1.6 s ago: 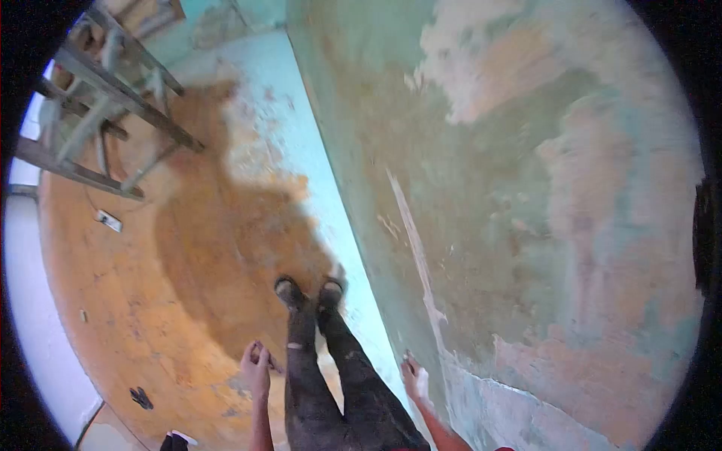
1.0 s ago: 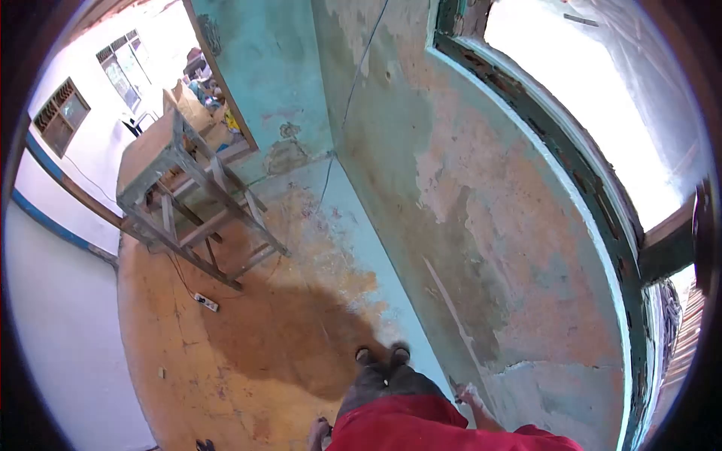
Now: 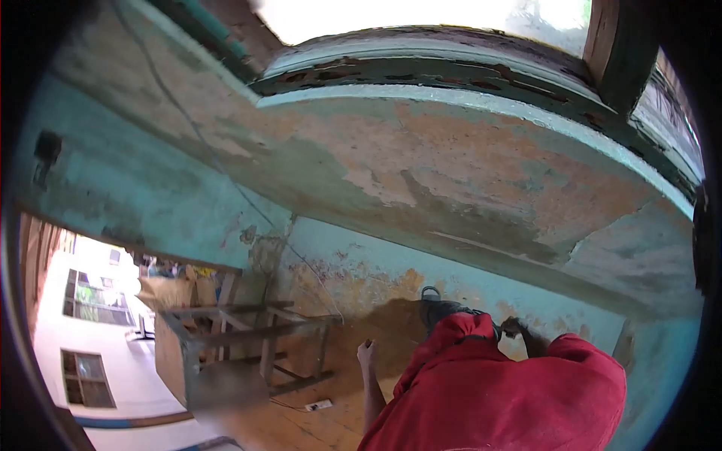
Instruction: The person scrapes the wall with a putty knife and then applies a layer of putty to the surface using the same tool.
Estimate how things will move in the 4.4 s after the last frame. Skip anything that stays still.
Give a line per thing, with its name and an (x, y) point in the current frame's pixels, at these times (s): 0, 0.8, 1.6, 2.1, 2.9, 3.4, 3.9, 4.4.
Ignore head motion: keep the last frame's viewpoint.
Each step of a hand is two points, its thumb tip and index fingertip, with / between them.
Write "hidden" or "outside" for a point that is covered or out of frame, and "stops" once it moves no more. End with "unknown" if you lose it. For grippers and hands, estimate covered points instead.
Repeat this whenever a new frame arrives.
metal putty knife with teal handle: (507, 330) (444, 319) (429, 241) (438, 240) (430, 239) stops
narrow rusty scraper: (368, 345) hidden (343, 243) (349, 243) (355, 245) (358, 242) stops
left hand: (373, 340)/(373, 347) (348, 250)/(343, 250) (341, 254)/(333, 255) (343, 249)/(339, 250) (352, 250)/(346, 251) (356, 248)/(349, 249) stops
right hand: (492, 325)/(494, 327) (441, 320)/(437, 317) (417, 250)/(435, 244) (424, 245)/(442, 240) (419, 243)/(438, 238) stops

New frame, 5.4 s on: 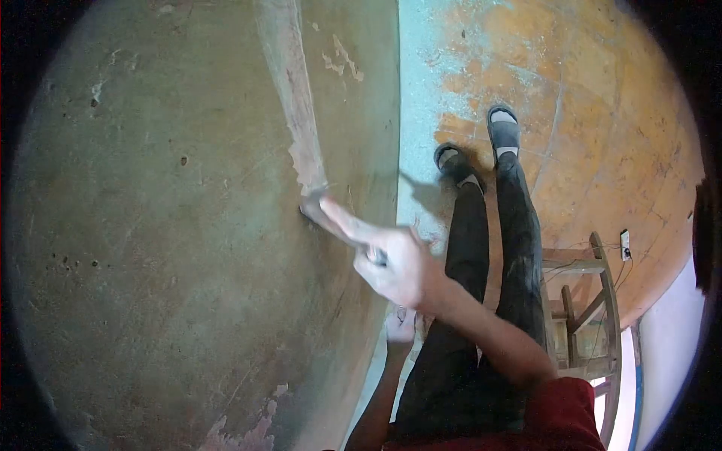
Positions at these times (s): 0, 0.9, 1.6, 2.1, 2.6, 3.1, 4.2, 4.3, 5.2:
metal putty knife with teal handle: (337, 228) (337, 235) (340, 234) (339, 213) (337, 224) (341, 220) (342, 224) (340, 216) (331, 232)
narrow rusty scraper: (398, 311) (408, 314) (407, 312) (408, 303) (407, 313) (409, 310) (416, 310) (415, 311) hidden
left hand: (410, 306)/(411, 319) (419, 310)/(421, 319) (416, 309)/(419, 316) (422, 306)/(424, 319) (421, 303)/(421, 313) (421, 303)/(421, 313) (435, 309)/(439, 312) (435, 308)/(440, 311) (427, 292)/(429, 296)
right hand: (369, 258)/(331, 203) (361, 267)/(329, 212) (367, 267)/(332, 215) (367, 238)/(334, 184) (368, 248)/(332, 188) (371, 247)/(333, 188) (365, 250)/(333, 198) (366, 250)/(333, 199) (368, 262)/(325, 204)

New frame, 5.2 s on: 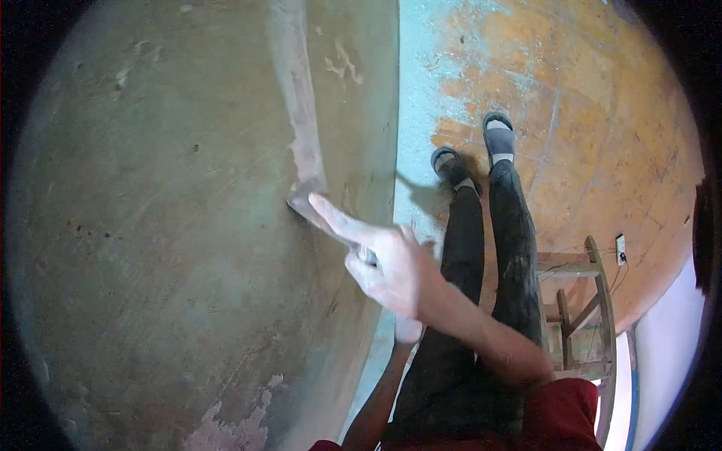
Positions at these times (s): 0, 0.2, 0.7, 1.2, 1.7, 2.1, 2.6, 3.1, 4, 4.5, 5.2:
metal putty knife with teal handle: (329, 224) (327, 217) (319, 193) (320, 211) (324, 231) (323, 185) (323, 221) (321, 215) (324, 221) (321, 187) (319, 187)
right hand: (364, 254)/(324, 198) (362, 253)/(322, 196) (353, 233)/(312, 171) (354, 245)/(315, 185) (357, 262)/(317, 204) (356, 243)/(318, 176) (357, 258)/(310, 194) (353, 264)/(314, 203) (351, 229)/(313, 169) (352, 214)/(310, 150) (350, 197)/(308, 126)

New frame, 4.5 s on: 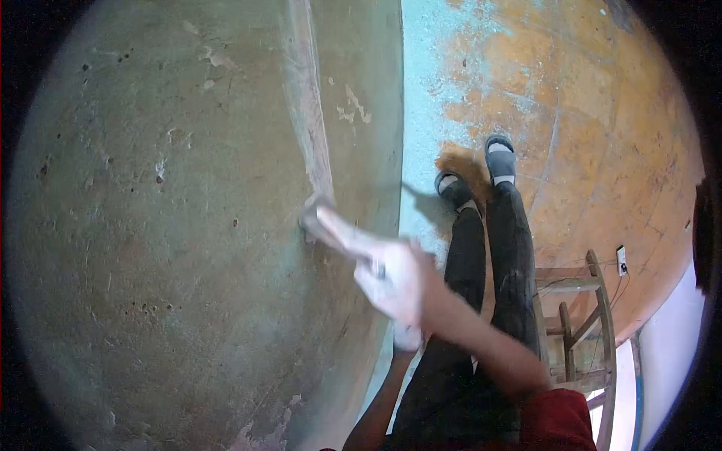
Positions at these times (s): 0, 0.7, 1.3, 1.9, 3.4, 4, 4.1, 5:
metal putty knife with teal handle: (338, 238) (338, 241) (338, 250) (335, 262) (324, 188) (332, 206) (329, 186) (332, 228)
right hand: (366, 260)/(329, 207) (364, 247)/(327, 185) (371, 281)/(329, 226) (361, 273)/(321, 220) (354, 219)/(316, 155) (367, 245)/(320, 186) (363, 230)/(318, 165) (363, 249)/(318, 185)

